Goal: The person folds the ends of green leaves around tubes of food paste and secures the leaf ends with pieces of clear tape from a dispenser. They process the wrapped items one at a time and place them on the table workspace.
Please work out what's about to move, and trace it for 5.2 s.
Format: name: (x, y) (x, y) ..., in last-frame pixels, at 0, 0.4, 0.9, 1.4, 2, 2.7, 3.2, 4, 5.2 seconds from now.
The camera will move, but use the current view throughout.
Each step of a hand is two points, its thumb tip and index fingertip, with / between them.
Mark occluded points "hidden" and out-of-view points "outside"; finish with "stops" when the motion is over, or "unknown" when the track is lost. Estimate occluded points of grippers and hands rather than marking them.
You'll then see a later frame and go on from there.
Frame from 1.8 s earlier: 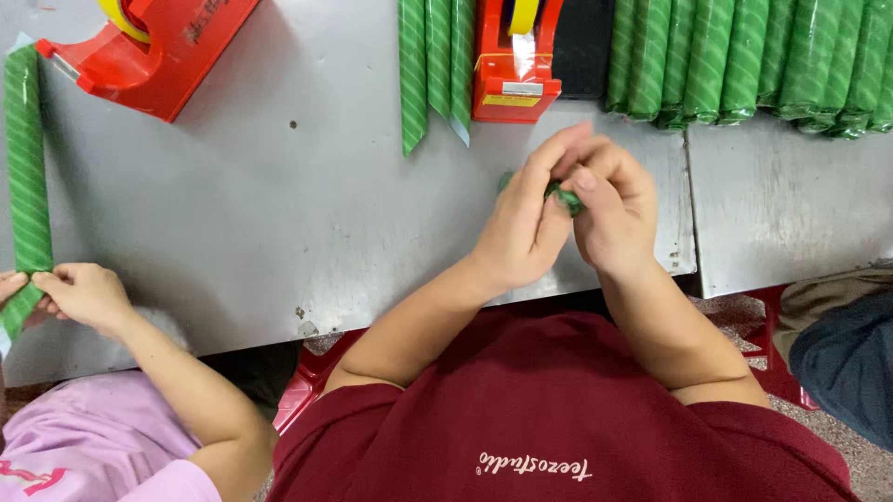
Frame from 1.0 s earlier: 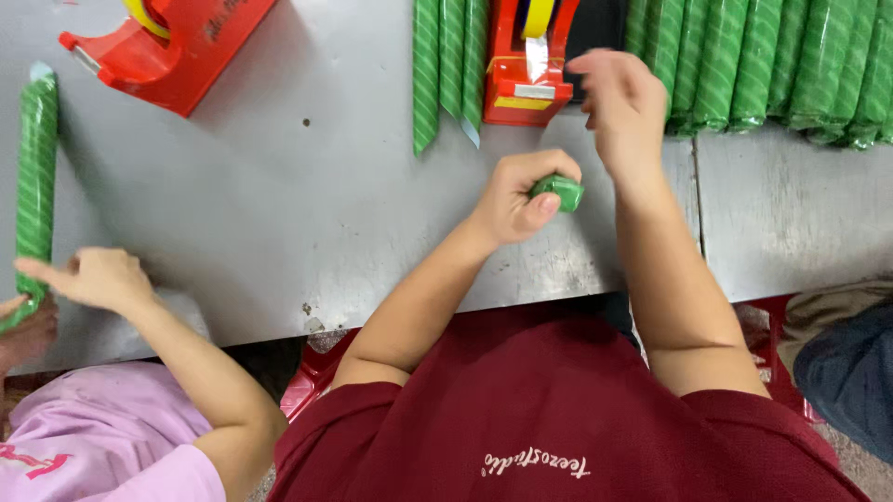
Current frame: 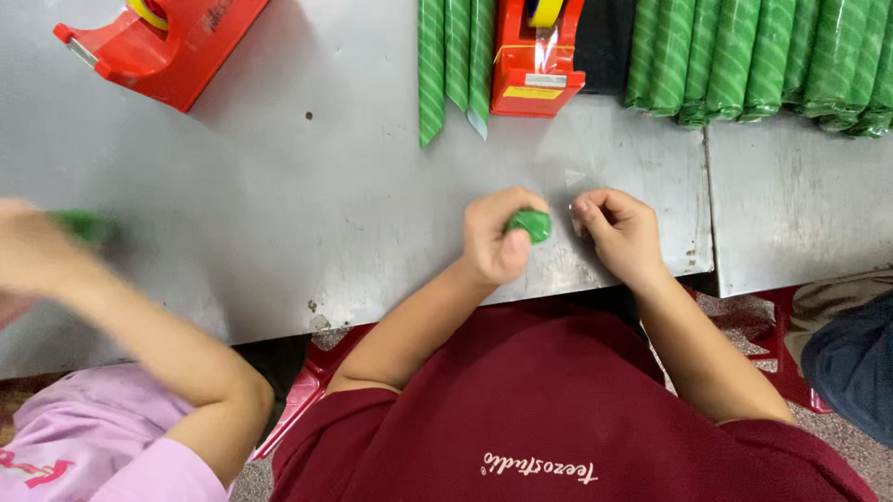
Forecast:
green leaf-wrapped tube: (526, 224) (574, 223) (565, 223) (548, 203) (559, 171) (754, 46) stops
green leaf-wrapped tube: (431, 64) (431, 64) (431, 64) (431, 64) (431, 64) (416, 72) (610, 186) (585, 209) (480, 166)
piece of clear tape: (569, 192) (596, 210) (571, 266) (540, 243) hidden hidden hidden hidden hidden
left hand: (527, 232)/(540, 215) (582, 238)/(558, 153) (558, 240)/(566, 208) (569, 214)/(545, 185) (545, 235)/(523, 186) (415, 46)/(423, 40) (516, 274)/(531, 226) (511, 285)/(521, 235) (506, 226)/(478, 151)
right hand: (580, 204)/(575, 211) (646, 186)/(623, 204) (611, 279)/(591, 302) (537, 230)/(556, 231) (538, 227)/(549, 199) (722, 113)/(721, 114) (667, 140)/(595, 161) (651, 127)/(656, 156) (581, 139)/(576, 144)

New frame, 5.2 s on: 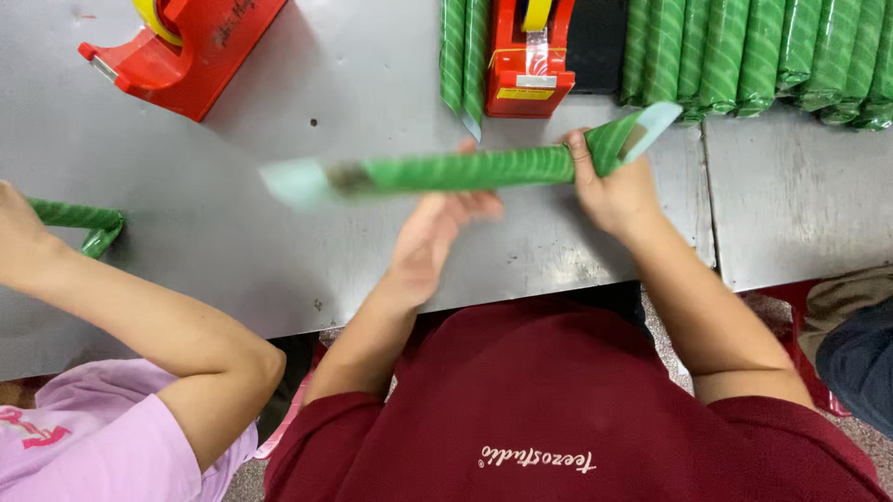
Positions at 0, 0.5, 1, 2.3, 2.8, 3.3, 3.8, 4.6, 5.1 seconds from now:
green leaf-wrapped tube: (474, 170) (544, 195) (535, 142) (512, 172) (503, 146) (529, 147) (554, 176) (544, 164) (562, 170)
left hand: (495, 227)/(467, 155) (526, 207)/(552, 153) (537, 155)/(534, 134) (524, 200)/(519, 202) (503, 167)/(527, 178) (530, 164)/(547, 175) (575, 225)/(571, 215) (543, 189)/(533, 115) (553, 205)/(574, 198)
right hand: (573, 140)/(570, 145) (564, 223)/(554, 166) (558, 141)/(566, 123) (512, 193)/(486, 184) (528, 192)/(516, 149) (539, 200)/(510, 136) (564, 187)/(559, 181) (551, 210)/(574, 118) (560, 204)/(566, 130)

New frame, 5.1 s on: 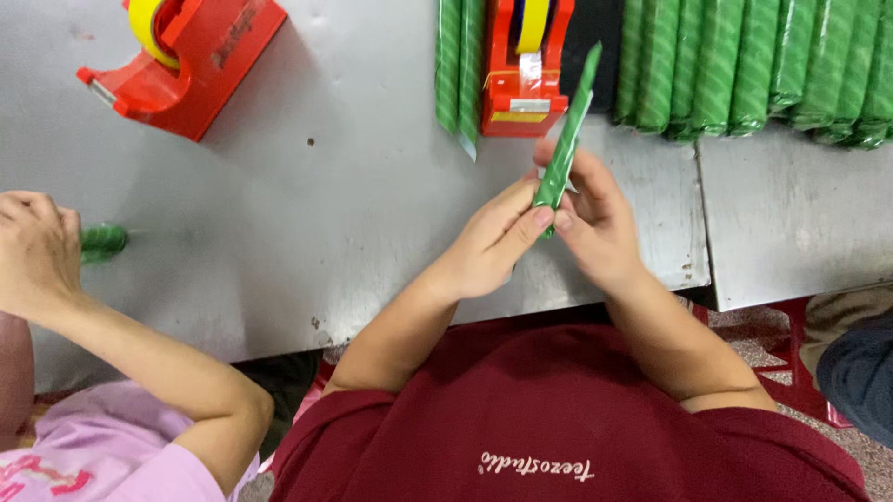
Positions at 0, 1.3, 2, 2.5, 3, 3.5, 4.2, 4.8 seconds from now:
green leaf-wrapped tube: (555, 181) (558, 187) (550, 211) (548, 189) (536, 205) (540, 218) (473, 180) (525, 215)
piece of clear tape: hidden hidden hidden hidden hidden hidden (526, 165) (552, 153)
left hand: (549, 214)/(569, 207) (547, 188)/(580, 160) (548, 211)/(578, 191) (535, 185)/(547, 144) (531, 206)/(543, 172) (538, 214)/(557, 207) (455, 161)/(491, 157) (526, 214)/(540, 200)
right hand: (556, 213)/(561, 141) (562, 213)/(577, 209) (570, 217)/(579, 209) (560, 199)/(528, 156) (555, 214)/(520, 171) (575, 66)/(567, 73) (530, 224)/(540, 228) (574, 201)/(576, 207)

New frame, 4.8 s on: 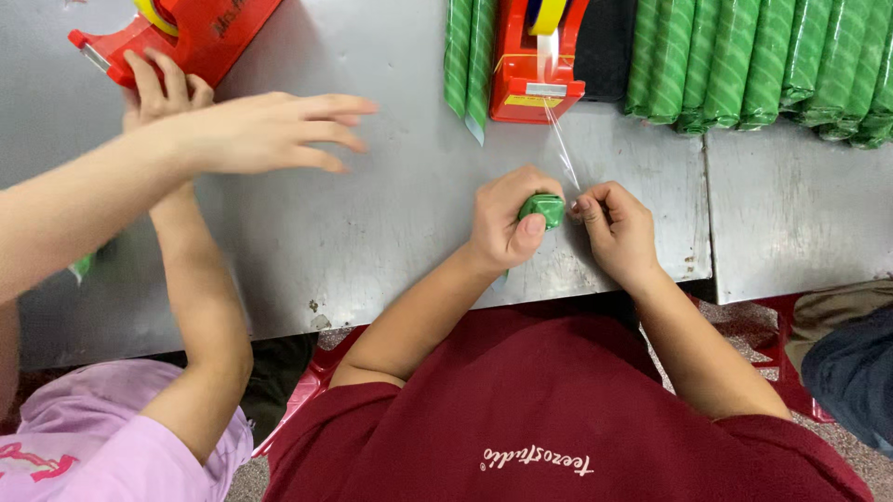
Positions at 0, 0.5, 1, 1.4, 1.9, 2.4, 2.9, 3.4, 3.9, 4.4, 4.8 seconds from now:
green leaf-wrapped tube: (539, 213) (551, 225) (551, 222) (535, 205) (527, 212) (572, 214) (553, 213) (522, 152) (497, 165) (490, 172) (526, 193)
piece of clear tape: (562, 151) (575, 190) (562, 207) (545, 222) (524, 179) hidden hidden hidden hidden hidden hidden
left hand: (541, 213)/(553, 199) (559, 237)/(563, 187) (561, 234)/(566, 174) (526, 220)/(552, 182) (562, 228)/(546, 185) (530, 250)/(530, 227) (531, 202)/(541, 176) (513, 181)/(528, 186) (517, 193)/(528, 193) (500, 195)/(514, 200) (536, 235)/(543, 230)
right hand: (582, 200)/(584, 207) (607, 188)/(594, 203) (614, 240)/(596, 262) (552, 251)/(558, 275) (528, 225)/(536, 209) (630, 179)/(631, 174) (554, 211)/(576, 171) (533, 183)/(528, 149) (549, 158)/(502, 144) (519, 227)/(498, 168) (531, 240)/(515, 200)

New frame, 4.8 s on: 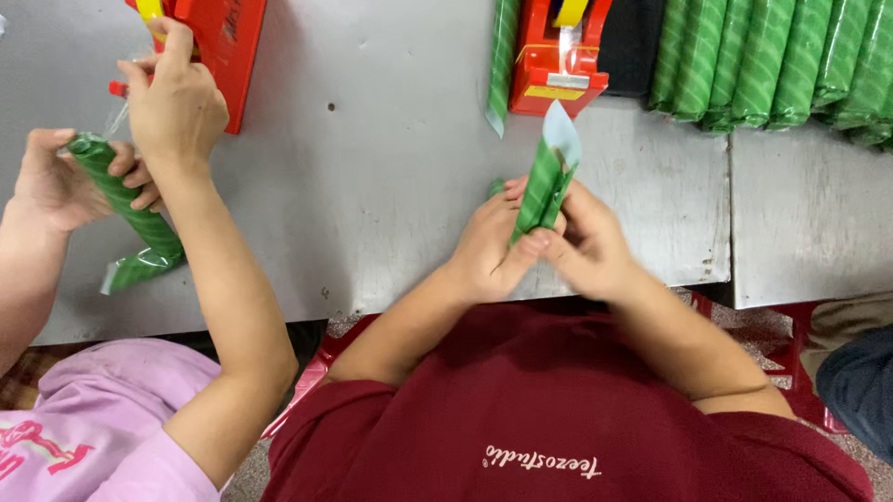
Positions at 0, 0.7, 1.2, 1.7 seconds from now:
green leaf-wrapped tube: (540, 195) (519, 160) (538, 171) (562, 218)
left hand: (549, 239)/(556, 233) (513, 212)/(491, 129) (524, 216)/(545, 210) (545, 221)/(553, 224)
right hand: (543, 242)/(528, 201) (519, 225)/(541, 113) (527, 227)/(540, 126) (550, 201)/(541, 183)

